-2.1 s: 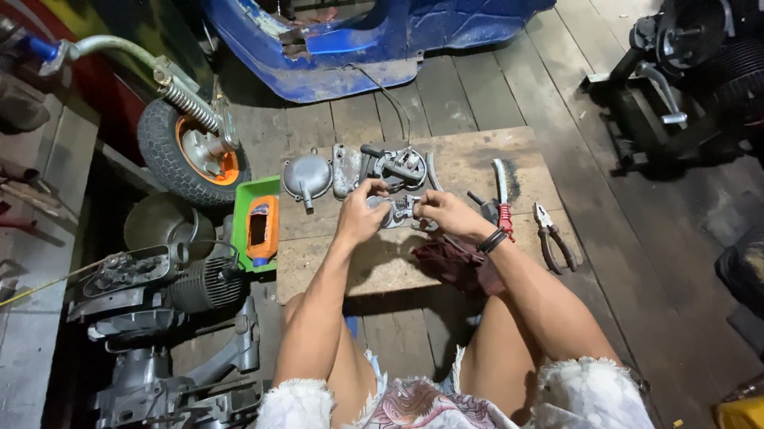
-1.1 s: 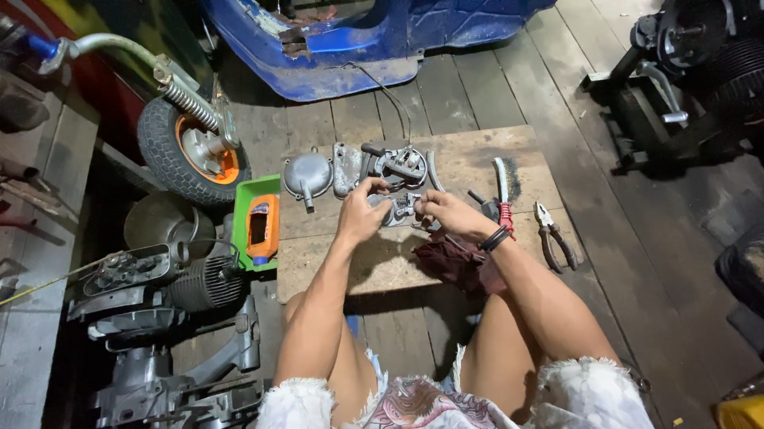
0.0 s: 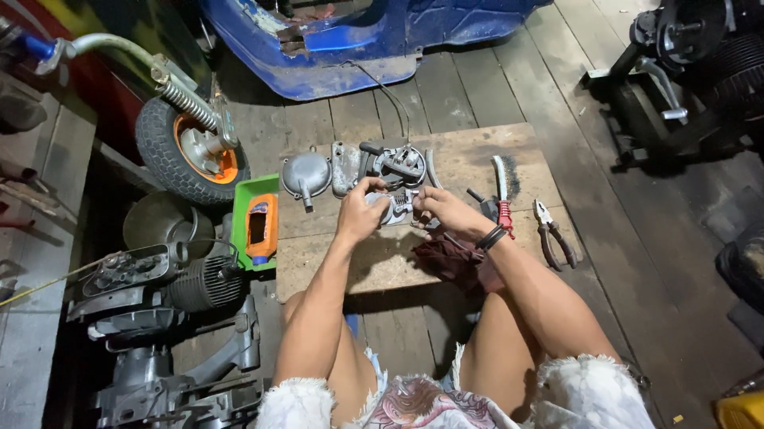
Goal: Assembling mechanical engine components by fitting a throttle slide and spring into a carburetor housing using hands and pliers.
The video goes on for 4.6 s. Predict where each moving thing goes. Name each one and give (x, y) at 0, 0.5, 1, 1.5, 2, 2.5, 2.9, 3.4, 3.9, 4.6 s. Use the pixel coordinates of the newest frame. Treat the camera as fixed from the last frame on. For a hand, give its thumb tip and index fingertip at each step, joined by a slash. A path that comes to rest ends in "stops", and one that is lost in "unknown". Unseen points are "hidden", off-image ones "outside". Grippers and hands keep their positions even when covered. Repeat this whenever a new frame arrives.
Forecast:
round silver carburetor housing with spring: (393, 207) (391, 201) (389, 195) (386, 194) (386, 193) (390, 196) (391, 197) (392, 199) (395, 202) (397, 203)
left hand: (386, 201)/(385, 188) (389, 194)/(378, 178) (396, 189)/(376, 169) (385, 184)/(371, 175) (386, 186)/(374, 177) (394, 190)/(381, 181) (395, 193)/(383, 178) (394, 198)/(386, 182) (395, 201)/(389, 181) (400, 203)/(391, 172)
right hand: (417, 203)/(415, 206) (417, 197)/(419, 209) (419, 191)/(420, 200) (418, 192)/(418, 189) (417, 198)/(415, 191) (420, 205)/(419, 198) (420, 206)/(421, 203) stops

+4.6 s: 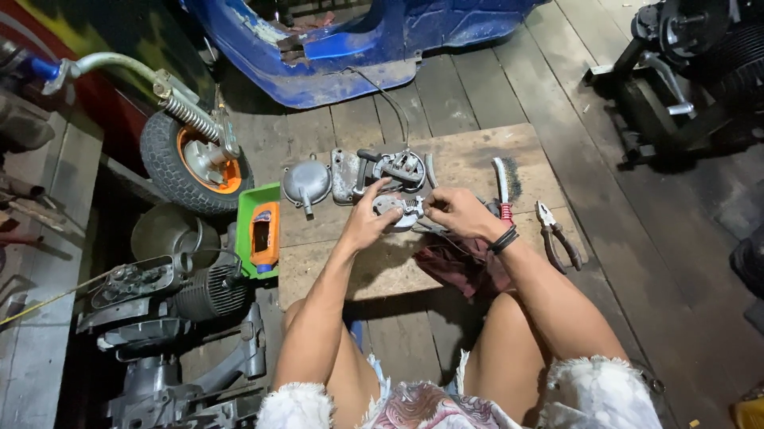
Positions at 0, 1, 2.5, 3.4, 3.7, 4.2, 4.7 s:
left hand: (402, 211)/(392, 180) (408, 216)/(393, 180) (410, 215)/(396, 183) (414, 225)/(385, 167) stops
right hand: (429, 213)/(429, 211) (428, 220)/(431, 214) (412, 206)/(409, 187) (411, 205)/(409, 194) stops

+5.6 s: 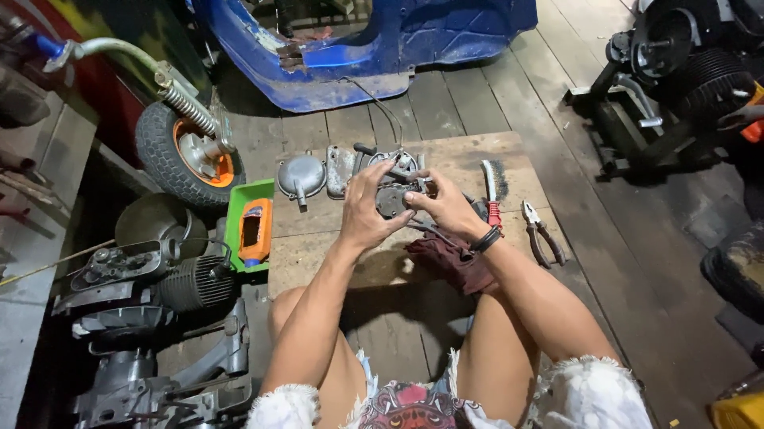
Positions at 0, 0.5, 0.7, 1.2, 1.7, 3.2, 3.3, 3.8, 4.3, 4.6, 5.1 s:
left hand: (414, 213)/(393, 165) (414, 219)/(402, 176) (413, 223)/(401, 179) (413, 224)/(402, 177) (412, 221)/(392, 169) (413, 219)/(397, 175) (413, 219)/(398, 175) (417, 214)/(393, 175) (413, 212)/(391, 181) (411, 218)/(399, 177) (411, 220)/(404, 183)

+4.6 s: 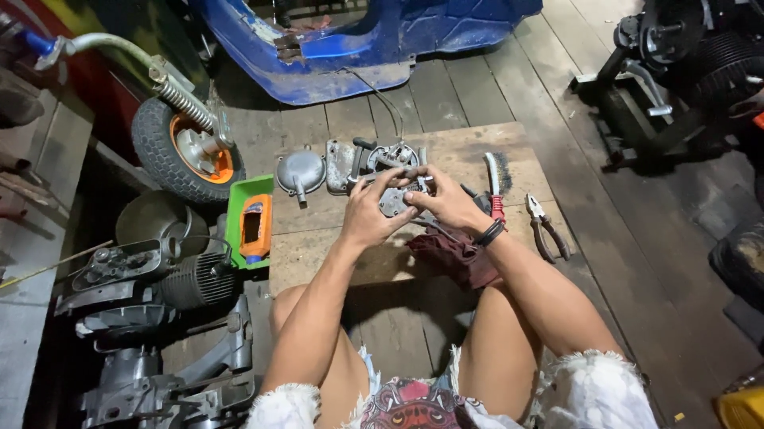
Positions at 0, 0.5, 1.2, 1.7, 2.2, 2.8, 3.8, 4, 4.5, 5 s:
left hand: (413, 213)/(401, 170) (414, 215)/(406, 177) (415, 210)/(395, 181) (415, 211)/(392, 180) (410, 206)/(398, 178) (410, 199)/(391, 185) (410, 203)/(385, 170) (410, 207)/(387, 157) (411, 205)/(384, 161) (408, 203)/(383, 154)

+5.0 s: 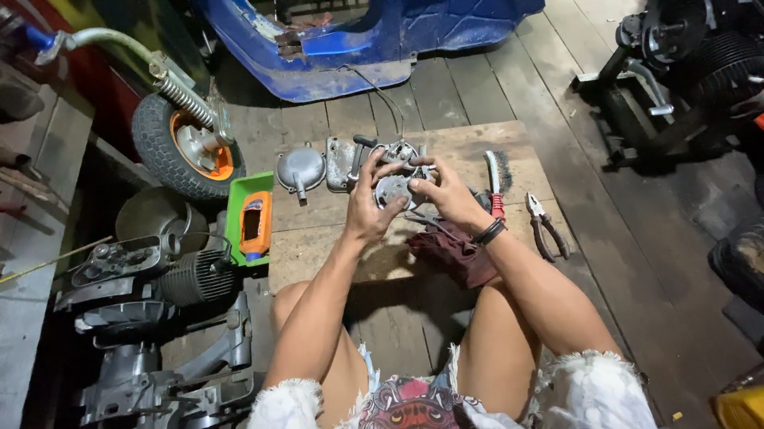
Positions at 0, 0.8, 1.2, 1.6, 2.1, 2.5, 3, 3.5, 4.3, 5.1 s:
left hand: (409, 200)/(384, 151) (412, 202)/(394, 160) (412, 199)/(389, 157) (409, 194)/(385, 167) (411, 202)/(399, 168) (410, 207)/(392, 163) (411, 203)/(393, 173) (410, 204)/(400, 172) (413, 205)/(398, 166) (417, 209)/(397, 166)

